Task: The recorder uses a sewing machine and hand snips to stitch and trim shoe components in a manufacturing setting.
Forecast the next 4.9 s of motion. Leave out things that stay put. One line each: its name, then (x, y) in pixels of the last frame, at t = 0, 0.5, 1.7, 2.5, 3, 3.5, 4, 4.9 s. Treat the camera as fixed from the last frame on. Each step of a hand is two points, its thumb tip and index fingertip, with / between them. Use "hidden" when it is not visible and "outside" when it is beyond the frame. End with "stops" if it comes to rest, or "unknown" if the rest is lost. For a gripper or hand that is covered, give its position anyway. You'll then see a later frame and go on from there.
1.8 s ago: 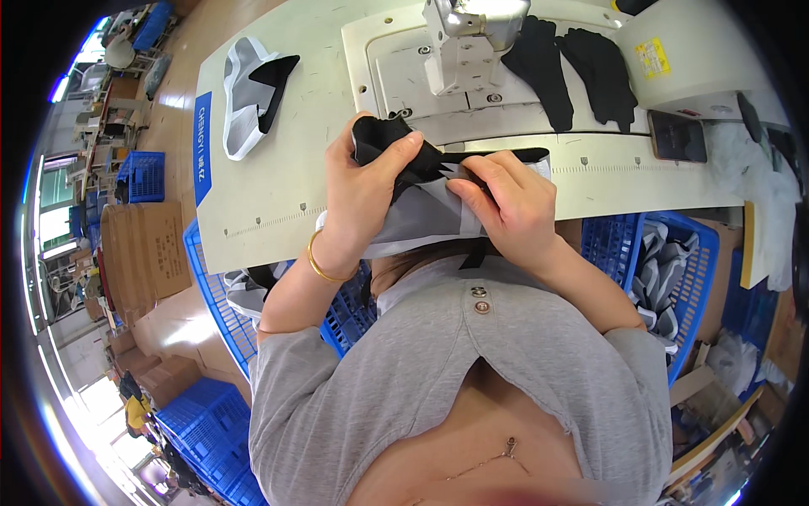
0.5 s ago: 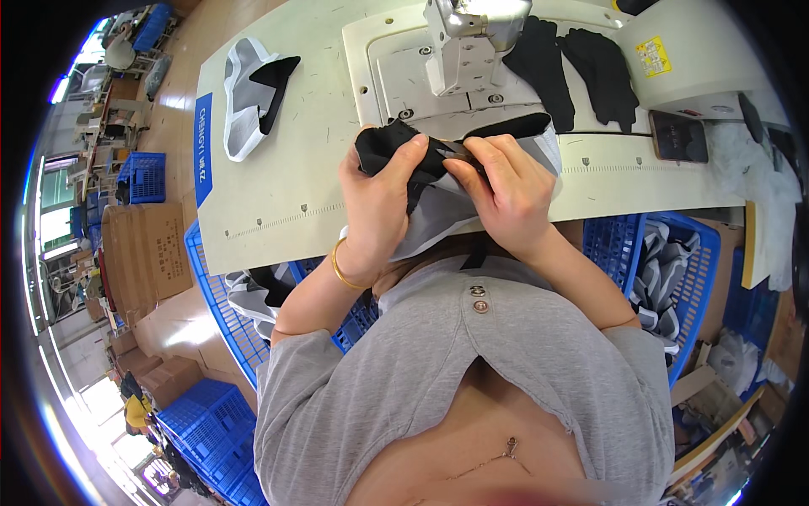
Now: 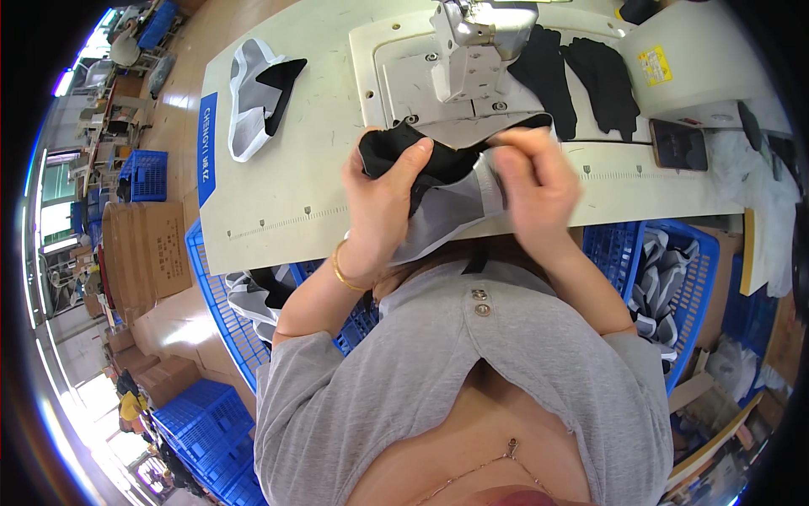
grey and black shoe upper: (442, 190) (459, 193) (456, 202) (459, 200) (458, 202) (463, 202) (467, 199) (453, 178)
metal thread snips: (491, 134) (519, 106) (502, 148) (492, 138) (487, 141) (489, 134) (507, 127) (501, 173)
left hand: (426, 141)/(413, 145) (441, 143)/(417, 102) (460, 162)/(472, 116) (449, 128)/(467, 134) (445, 121)/(463, 141) (460, 139)/(478, 142) (470, 141)/(480, 141) (422, 119)/(430, 122)
right hand: (492, 153)/(505, 136) (490, 108)/(502, 121) (489, 163)/(507, 140) (484, 152)/(506, 131) (478, 158)/(499, 135) (486, 147)/(502, 135) (498, 142)/(507, 127) (491, 192)/(501, 173)

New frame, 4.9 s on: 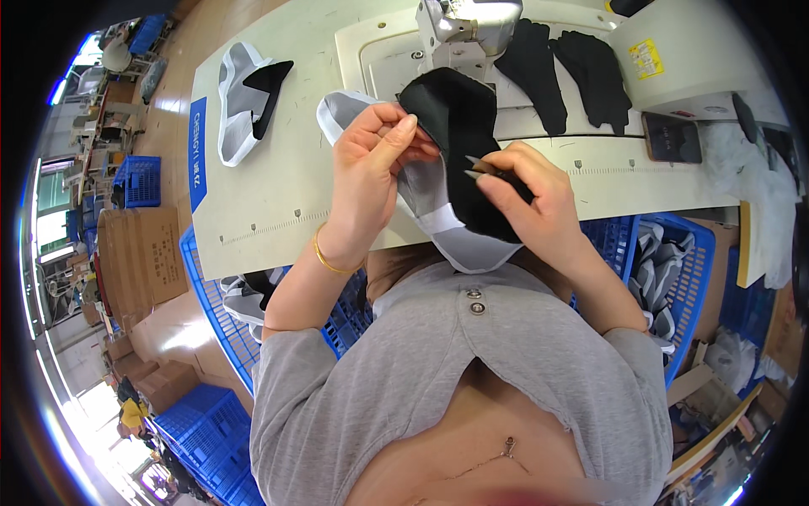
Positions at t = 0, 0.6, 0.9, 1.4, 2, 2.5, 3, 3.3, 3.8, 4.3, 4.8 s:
grey and black shoe upper: (440, 177) (434, 176) (433, 176) (434, 175) (432, 174) (436, 178) (182, 303) (244, 300) hidden hidden hidden
grey and black shoe upper: (248, 101) (248, 101) (248, 101) (248, 101) (248, 101) (248, 101) (248, 101) (248, 101) (248, 101) (254, 96) (396, 206)
metal thread snips: (488, 171) (470, 162) (471, 161) (463, 159) (468, 165) (466, 159) (474, 174) (478, 183) (484, 196) (475, 177) (466, 158)
left hand: (406, 119)/(415, 121) (406, 125)/(412, 123) (404, 124)/(410, 121) (410, 128)/(415, 126) (404, 126)/(411, 124) (407, 132)/(413, 129) (160, 325)/(151, 320) (241, 297)/(236, 297) (284, 285)/(278, 293) (277, 67)/(276, 64) (369, 166)/(387, 159)
right hand: (478, 190)/(488, 171) (456, 178)/(470, 158) (460, 177)/(472, 159) (450, 177)/(464, 155) (456, 180)/(469, 160) (457, 172)/(469, 160) (490, 175)/(480, 166) (452, 178)/(448, 170) (463, 193)/(461, 178) (452, 189)/(449, 183) (443, 165)/(437, 148)

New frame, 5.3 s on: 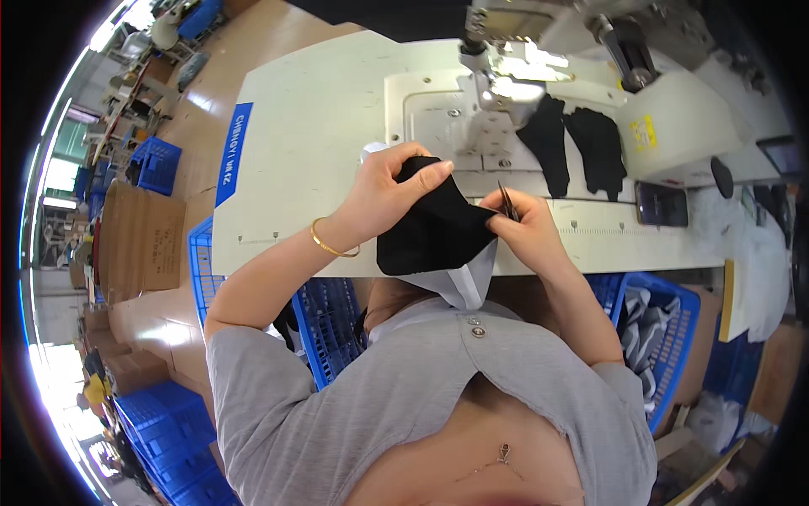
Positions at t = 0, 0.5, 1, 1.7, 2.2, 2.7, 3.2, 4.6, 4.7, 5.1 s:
grey and black shoe upper: (436, 234) (459, 248) (477, 251) (480, 264) (481, 262) (478, 266) (476, 269) (444, 190) (444, 189) (439, 184)
metal thread snips: (508, 205) (529, 244) (615, 140) (532, 210) (530, 197) (527, 220) (535, 224) (541, 153) (539, 150) (534, 153)
black fabric lining piece: (598, 149) (598, 149) (592, 150) (497, 259) (493, 259) (491, 263) (489, 266) (445, 171) stops
left hand: (432, 162)/(433, 181) (451, 173)/(451, 189) (467, 168)/(472, 187) (468, 177)/(480, 194) (459, 178)/(477, 195) (465, 190)/(474, 191) (462, 190)/(467, 189) (479, 83)/(471, 79) (484, 84)/(471, 76) (472, 81)/(463, 78)
right hand: (493, 224)/(483, 215) (521, 242)/(511, 232) (609, 146)/(615, 138) (499, 228)/(499, 229) (499, 209)/(505, 209) (507, 229)/(512, 223) (507, 226)/(514, 229) (509, 140)/(500, 149) stops

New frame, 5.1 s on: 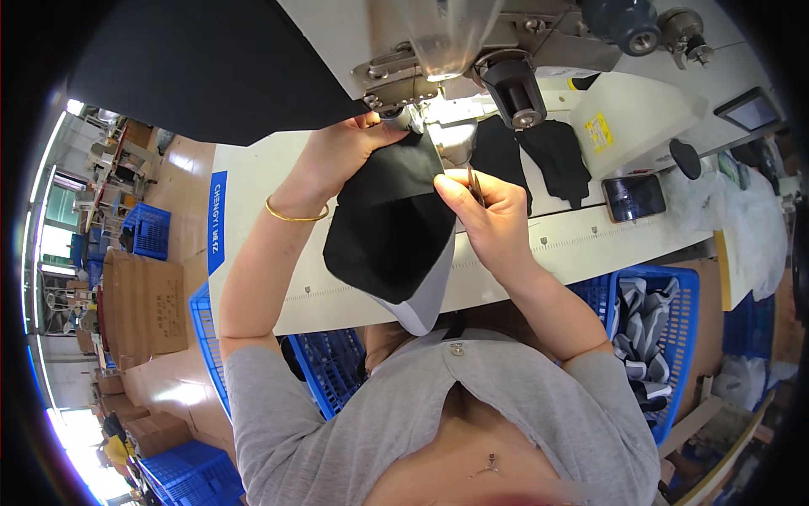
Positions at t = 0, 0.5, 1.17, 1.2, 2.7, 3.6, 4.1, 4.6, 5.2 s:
grey and black shoe upper: (394, 234) (408, 242) (407, 241) (408, 240) (418, 208) (367, 228) (384, 259) (412, 281) (420, 269)
metal thread snips: (474, 187) (476, 191) (478, 210) (478, 209) (479, 164) (442, 258) (470, 257) (473, 239) (476, 223)
black fabric lining piece: (391, 220) (404, 230) (406, 228) (407, 228) (414, 193) (376, 256) (402, 276) (429, 293) hidden
left hand: (403, 129)/(396, 128) (405, 209)/(423, 184) (405, 213)/(426, 191) (404, 211)/(424, 189) (397, 170)/(404, 139) (357, 243)/(368, 206) (382, 254)/(384, 246) (403, 261)/(414, 250) (394, 225)/(401, 229)
right hand: (442, 183)/(439, 190) (439, 191)/(432, 193) (444, 213)/(433, 198) (443, 212)/(433, 198) (445, 167)/(437, 160) (418, 254)/(424, 198) (447, 261)/(445, 216) (430, 258)/(438, 237) (448, 221)/(456, 222)

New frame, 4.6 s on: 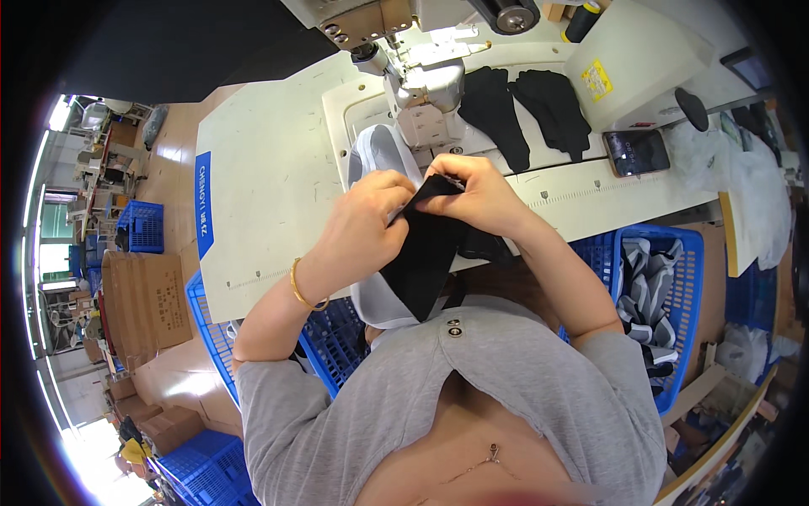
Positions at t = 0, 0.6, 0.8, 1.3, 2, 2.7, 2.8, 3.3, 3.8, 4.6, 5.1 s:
grey and black shoe upper: (404, 240) (413, 228) (410, 228) (411, 221) (400, 231) (407, 239) (406, 239) (406, 235) (405, 234) (389, 228) (346, 152)
metal thread snips: (469, 192) (471, 176) (517, 109) (523, 100) (453, 173) (451, 177) (460, 174) (485, 168) (490, 172) (473, 176) (467, 135)
black fabric lining piece: (494, 113) (494, 113) (494, 113) (495, 114) (437, 226) (438, 236) (437, 235) (430, 229) (430, 228) (420, 226) (388, 143)
left hand: (393, 219)/(405, 207) (382, 182)/(390, 185) (383, 186)/(384, 189) (385, 176)/(380, 179) (390, 182)/(390, 187) (402, 198)/(401, 195) (398, 200)/(397, 196) (391, 206)/(391, 201) (398, 213)/(394, 201) (388, 203)/(387, 192) (342, 103)/(370, 85)
right hand: (423, 214)/(430, 191) (440, 175)/(450, 175) (495, 119)/(500, 101) (507, 118)/(508, 98) (419, 201)/(424, 196) (420, 201)/(423, 191) (429, 201)/(434, 191) (446, 189)/(452, 188) (448, 187)/(455, 190) (445, 190)/(442, 181) (425, 141)/(426, 144)

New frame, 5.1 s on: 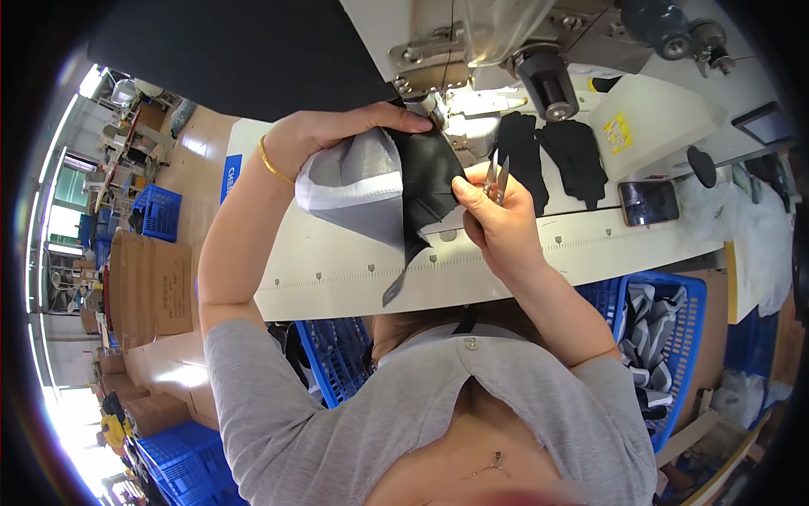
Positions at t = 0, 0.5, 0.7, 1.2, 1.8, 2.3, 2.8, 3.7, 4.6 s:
grey and black shoe upper: (386, 183) (387, 167) (386, 165) (385, 170) (375, 161) (367, 141) (371, 130) (376, 127) (370, 119)
metal thread snips: (496, 181) (498, 171) (497, 169) (498, 174) (500, 163) (492, 173) (480, 166) (491, 178) (486, 176)
black fabric lining piece: (426, 181) (433, 166) (433, 165) (433, 168) (421, 160) (380, 132) (381, 126) (383, 125) (374, 120)
left hand: (388, 137)/(413, 122) (406, 99)/(431, 99) (400, 93)/(421, 90) (374, 83)/(385, 73) (308, 71)/(306, 59) (436, 191)/(447, 158) (420, 176)/(436, 149) (417, 171)/(436, 145) (409, 153)/(428, 132)
right hand: (458, 182)/(458, 185) (462, 164)/(456, 166) (461, 163)/(456, 163) (461, 168)/(462, 170) (460, 163)/(461, 167) (455, 168)/(453, 170) (446, 163)/(439, 155) (451, 181)/(443, 152) (448, 181)/(435, 145)

